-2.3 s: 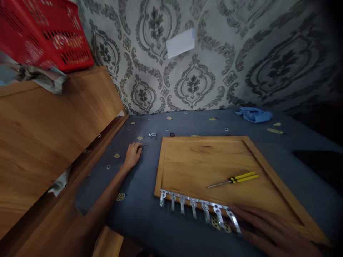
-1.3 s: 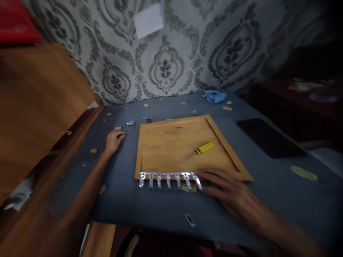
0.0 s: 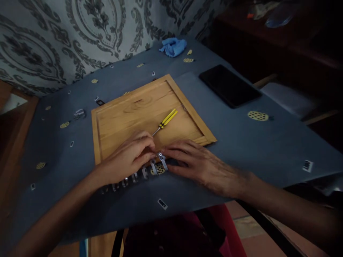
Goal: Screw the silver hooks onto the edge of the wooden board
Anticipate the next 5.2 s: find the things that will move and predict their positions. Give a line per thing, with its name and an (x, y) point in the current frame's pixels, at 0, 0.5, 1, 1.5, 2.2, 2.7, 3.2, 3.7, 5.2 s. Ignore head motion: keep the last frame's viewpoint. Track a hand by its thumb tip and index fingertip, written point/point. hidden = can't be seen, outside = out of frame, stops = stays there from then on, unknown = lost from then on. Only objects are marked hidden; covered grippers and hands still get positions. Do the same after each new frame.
silver hook rail: (136, 175) (145, 173) (145, 173) (139, 176) (138, 176) (142, 174) (149, 168) (137, 169) (134, 168)
left hand: (153, 151)/(155, 155) (160, 154)/(159, 158) (160, 154)/(160, 160) (161, 154)/(159, 160) (164, 152)/(160, 157) (159, 153)/(160, 157) (162, 169)/(163, 144) (162, 170)/(157, 143) (151, 187)/(143, 175)

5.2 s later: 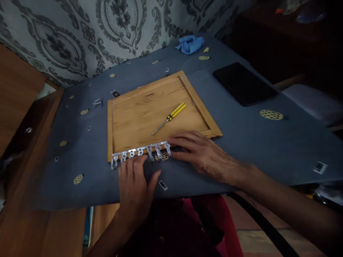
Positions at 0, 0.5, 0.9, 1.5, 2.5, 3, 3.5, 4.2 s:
yellow and black screwdriver: (170, 117) (170, 117) (170, 117) (170, 117) (177, 117) (212, 155) (198, 156) (215, 157)
left hand: (155, 168)/(149, 157) (153, 158)/(148, 146) (158, 163)/(151, 145) (167, 156)/(163, 133) (166, 155)/(162, 141) stops
right hand: (182, 154)/(168, 157) (183, 154)/(167, 155) (182, 155)/(167, 156) (178, 157)/(166, 156) (183, 119)/(175, 119) (229, 158)/(208, 154) (198, 157)/(185, 158) (232, 165)/(206, 155)

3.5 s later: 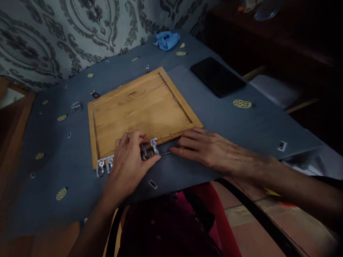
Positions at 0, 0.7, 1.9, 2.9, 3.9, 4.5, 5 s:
yellow and black screwdriver: (183, 150) (198, 148) (203, 140) stops
small screw: hidden (159, 172) hidden (152, 139) (150, 140) (150, 139) hidden
right hand: (183, 151)/(172, 153) (213, 154)/(189, 148) (180, 174)/(171, 180) (157, 141)/(152, 142) (155, 141)/(149, 144) (156, 141)/(149, 145) (155, 141)/(149, 149)

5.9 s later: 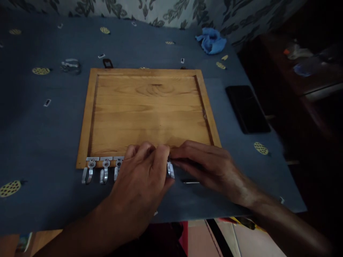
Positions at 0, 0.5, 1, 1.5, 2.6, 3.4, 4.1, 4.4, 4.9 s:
yellow and black screwdriver: (195, 181) (195, 181) (195, 181) (195, 181) hidden (270, 160) (247, 162) (247, 165) hidden
left hand: (167, 173)/(172, 159) (166, 173)/(171, 160) (165, 173)/(170, 161) (165, 173)/(171, 163) (163, 172)/(167, 155) (164, 172)/(166, 156) (163, 172)/(166, 157) (163, 172)/(167, 155) (164, 171)/(167, 158)

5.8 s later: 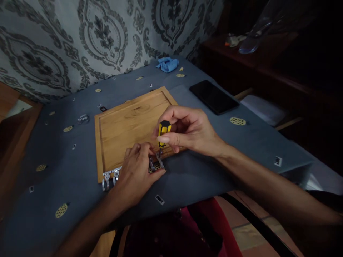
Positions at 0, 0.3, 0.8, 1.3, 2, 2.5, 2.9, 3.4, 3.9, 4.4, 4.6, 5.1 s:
yellow and black screwdriver: (163, 138) (160, 137) (160, 136) (167, 131) (160, 138) (160, 138) (162, 135) (159, 133) (158, 135) (158, 136) (159, 136) (163, 135)
right hand: (156, 140)/(162, 133) (157, 134)/(149, 127) (157, 135)/(152, 128) (158, 130)/(173, 122) (154, 144)/(158, 132) (153, 145)/(160, 134) (152, 145)/(170, 133) (149, 141)/(164, 132) (149, 144)/(161, 135) (149, 144)/(160, 135) (149, 144)/(160, 135) (151, 141)/(169, 134)

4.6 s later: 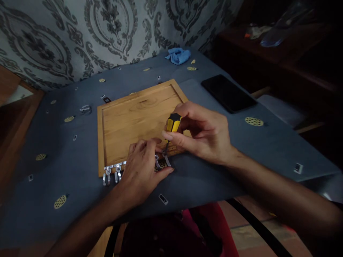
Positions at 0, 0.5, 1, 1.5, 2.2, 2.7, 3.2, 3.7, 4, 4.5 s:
yellow and black screwdriver: (170, 131) (177, 130) (173, 134) (174, 136) (158, 134) (163, 135) (173, 127) (170, 129) (168, 131) (168, 140)
right hand: (159, 139)/(172, 131) (163, 136)/(183, 129) (161, 148)/(166, 134) (164, 150)/(173, 140) (149, 144)/(150, 133) (158, 144)/(161, 131) (165, 131)/(180, 128) unknown

